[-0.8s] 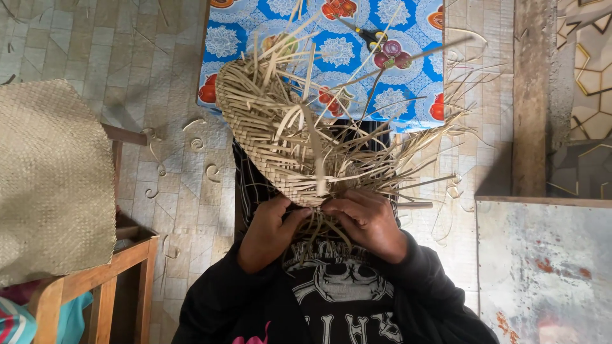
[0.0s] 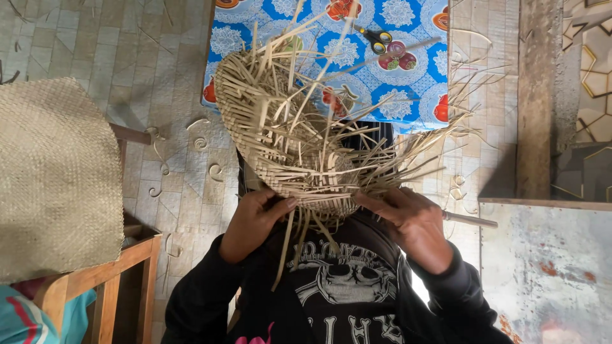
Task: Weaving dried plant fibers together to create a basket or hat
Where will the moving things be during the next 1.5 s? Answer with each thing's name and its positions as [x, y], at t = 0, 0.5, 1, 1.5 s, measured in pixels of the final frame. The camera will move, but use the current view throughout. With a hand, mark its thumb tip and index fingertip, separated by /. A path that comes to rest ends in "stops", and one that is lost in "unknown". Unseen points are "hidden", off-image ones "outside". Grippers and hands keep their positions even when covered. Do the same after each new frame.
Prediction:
left hand: [292, 202]/[288, 212] [298, 204]/[296, 202] [305, 205]/[300, 206] [303, 213]/[302, 212]
right hand: [384, 203]/[357, 202] [343, 204]/[323, 207] [342, 203]/[319, 207] [354, 209]/[320, 210]

